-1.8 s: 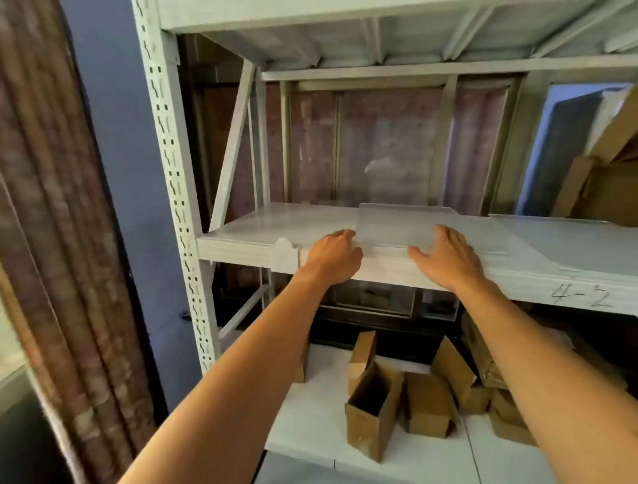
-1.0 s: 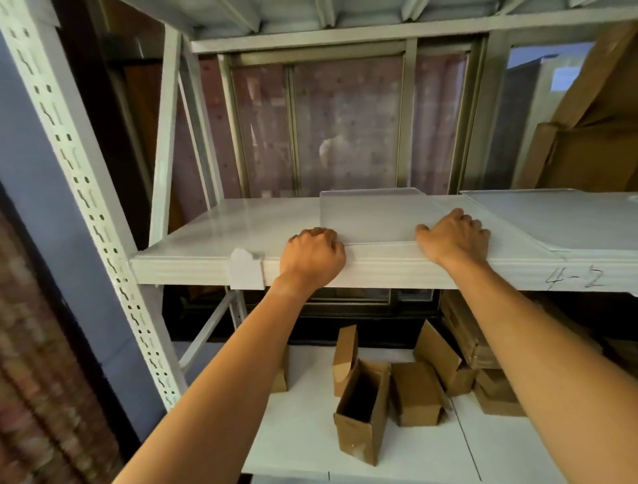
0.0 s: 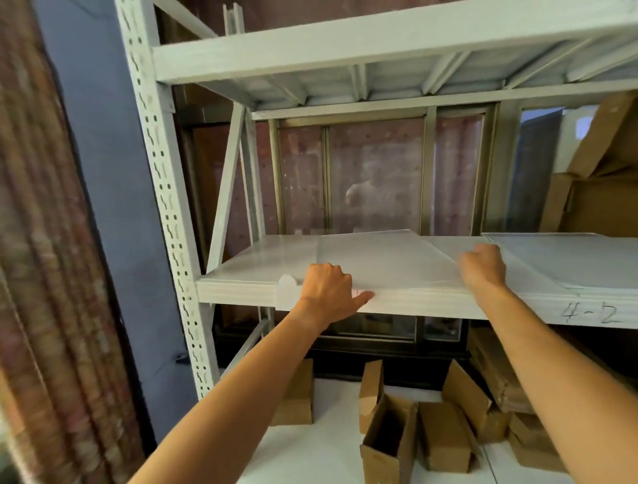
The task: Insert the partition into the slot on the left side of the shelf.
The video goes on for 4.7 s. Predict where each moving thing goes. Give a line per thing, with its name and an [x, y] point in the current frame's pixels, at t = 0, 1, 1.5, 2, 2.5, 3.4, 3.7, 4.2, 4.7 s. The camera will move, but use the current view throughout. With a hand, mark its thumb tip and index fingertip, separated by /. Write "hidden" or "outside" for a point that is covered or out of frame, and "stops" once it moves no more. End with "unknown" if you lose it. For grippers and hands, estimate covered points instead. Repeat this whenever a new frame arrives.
translucent white partition panel: [381, 259] [321, 176] [289, 166] [294, 175] [297, 187] [296, 179] [304, 176] [302, 187] [299, 188]
left hand: [373, 288]/[330, 300] [303, 241]/[298, 239] [281, 207]/[286, 211] [295, 204]/[298, 209] [296, 217]/[293, 221] [295, 211]/[299, 202] [295, 209]/[296, 206] [294, 221]/[296, 216] [296, 213]/[299, 210]
right hand: [466, 254]/[474, 250] [300, 186]/[307, 183] [260, 162]/[274, 168] [276, 180]/[281, 188] [285, 187]/[289, 187] [277, 163]/[288, 162] [284, 155]/[292, 160] [284, 168]/[294, 167] [284, 169]/[291, 168]

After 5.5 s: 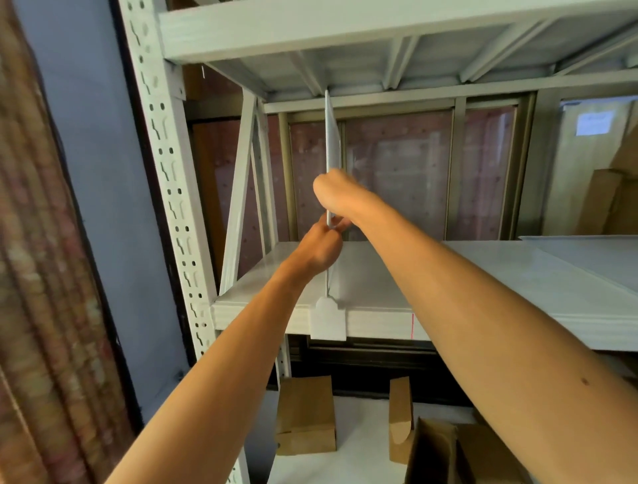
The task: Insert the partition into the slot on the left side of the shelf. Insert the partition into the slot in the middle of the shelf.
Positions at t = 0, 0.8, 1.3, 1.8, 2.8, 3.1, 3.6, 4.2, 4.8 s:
translucent white partition panel: [332, 190] [329, 192] [329, 192] [327, 193] [335, 205] stops
translucent white partition panel: [596, 257] [596, 257] [596, 257] [596, 257] [596, 257] [596, 257] [596, 257] [596, 257] outside
left hand: [331, 239]/[345, 219] [327, 246]/[339, 240] [323, 264]/[324, 248] [327, 252]/[327, 260] [405, 196]/[388, 167] [525, 215]/[512, 206] outside/[631, 295] outside outside
right hand: [323, 184]/[319, 195] [322, 195]/[320, 200] [325, 207]/[318, 217] [323, 216]/[320, 229] [388, 200]/[394, 204] [550, 202]/[544, 229] outside outside outside

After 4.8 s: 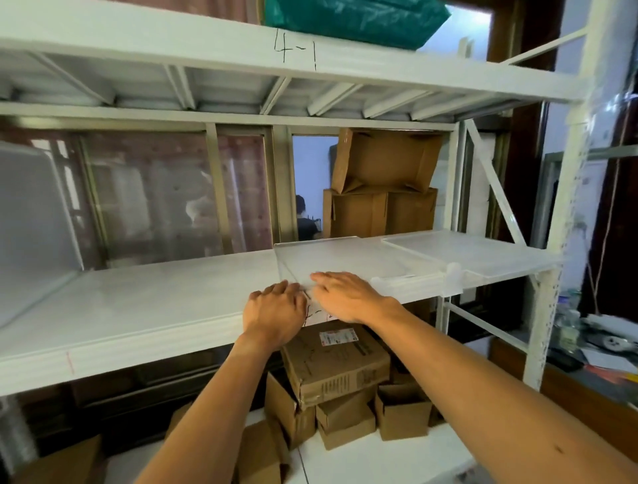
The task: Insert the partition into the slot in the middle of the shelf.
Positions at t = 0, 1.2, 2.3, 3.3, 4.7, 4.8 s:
translucent white partition panel: [344, 260] [325, 265] [320, 235] [327, 199] [321, 204] [323, 206]
left hand: [301, 293]/[298, 285] [326, 283]/[300, 281] [334, 263]/[303, 271] [379, 209]/[374, 224] [373, 222]/[367, 237] [377, 223]/[367, 239]
right hand: [315, 285]/[312, 271] [397, 241]/[395, 247] [380, 209]/[372, 213] [362, 191]/[356, 201] [369, 208]/[374, 211] [369, 207]/[375, 211]

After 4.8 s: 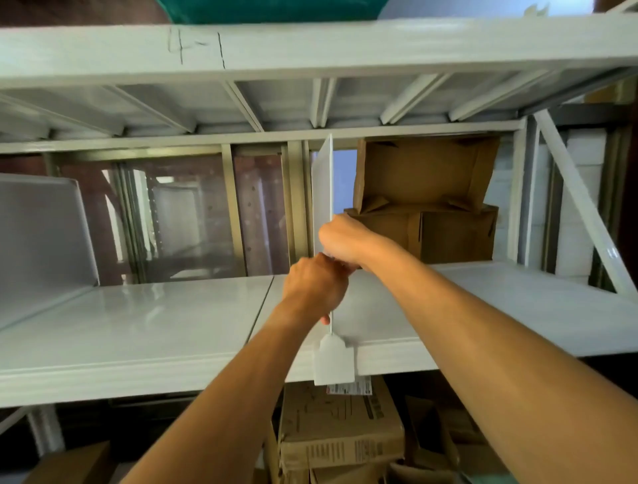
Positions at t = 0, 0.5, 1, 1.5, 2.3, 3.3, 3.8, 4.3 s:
left hand: [346, 256]/[336, 275] [349, 255]/[337, 276] [348, 236]/[331, 257] [345, 242]/[334, 255] [352, 239]/[329, 252] [325, 252]/[319, 259] [331, 253]/[324, 259] [349, 246]/[328, 262]
right hand: [331, 235]/[329, 241] [333, 235]/[330, 241] [323, 224]/[318, 234] stops

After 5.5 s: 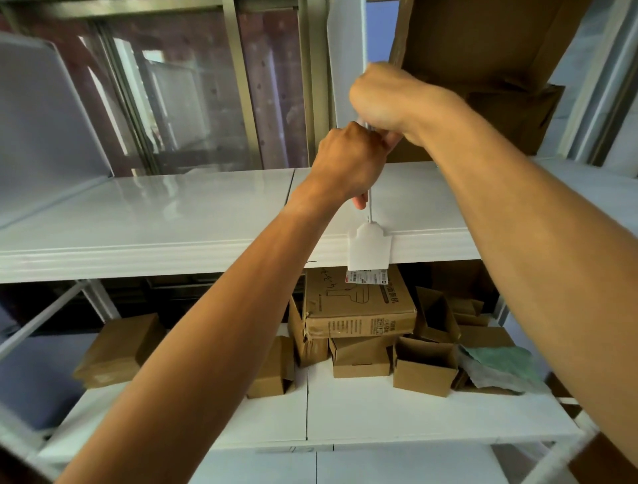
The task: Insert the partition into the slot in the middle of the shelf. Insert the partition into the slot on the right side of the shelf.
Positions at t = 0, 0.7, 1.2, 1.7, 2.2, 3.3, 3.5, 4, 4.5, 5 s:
translucent white partition panel: [351, 100] [361, 109] [363, 101] [363, 101] [362, 104] [358, 111] [360, 112] [362, 105] stops
left hand: [388, 122]/[363, 154] [392, 140]/[374, 156] [396, 149]/[375, 149] [379, 162]/[377, 168] [374, 187]/[376, 164] [396, 219]/[373, 219] [372, 243]/[366, 231] [373, 251]/[352, 217] [408, 279]/[379, 268] [583, 252]/[546, 224]
right hand: [368, 105]/[353, 114] [375, 107]/[374, 119] [370, 114]/[365, 128] [377, 118]/[372, 125] [373, 134]/[362, 131] [363, 177]/[365, 165] [362, 206]/[367, 189] [415, 269]/[403, 228] [550, 203]/[538, 188] [573, 225]/[548, 219]

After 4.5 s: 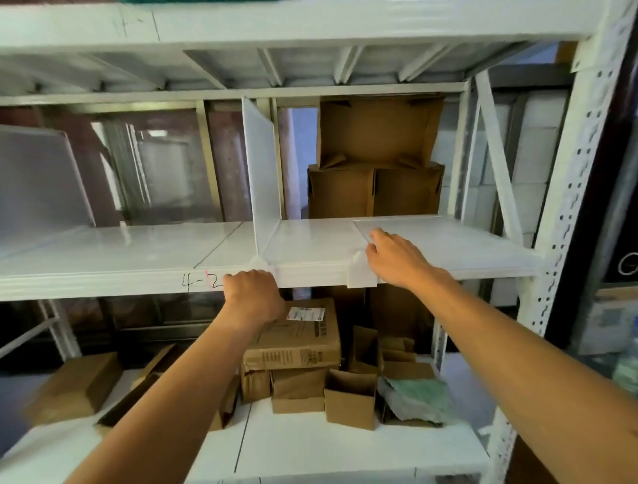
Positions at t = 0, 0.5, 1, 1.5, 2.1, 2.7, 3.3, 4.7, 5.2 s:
translucent white partition panel: [449, 245] [449, 245] [446, 242] [445, 240] [428, 201] [378, 166] [355, 170] [349, 172] [356, 176]
left hand: [276, 295]/[259, 288] [404, 278]/[384, 259] [403, 269]/[390, 263] [414, 259]/[393, 266] [402, 249]/[393, 252] [392, 223]/[377, 240] [374, 213]/[359, 196] [363, 210]/[362, 208] [367, 209]/[367, 210]
right hand: [367, 243]/[370, 234] [400, 260]/[393, 257] [406, 257]/[400, 242] [411, 237]/[410, 222] [409, 202]/[418, 247] [391, 166]/[386, 171] [364, 164]/[360, 161] [357, 165]/[353, 170] unknown

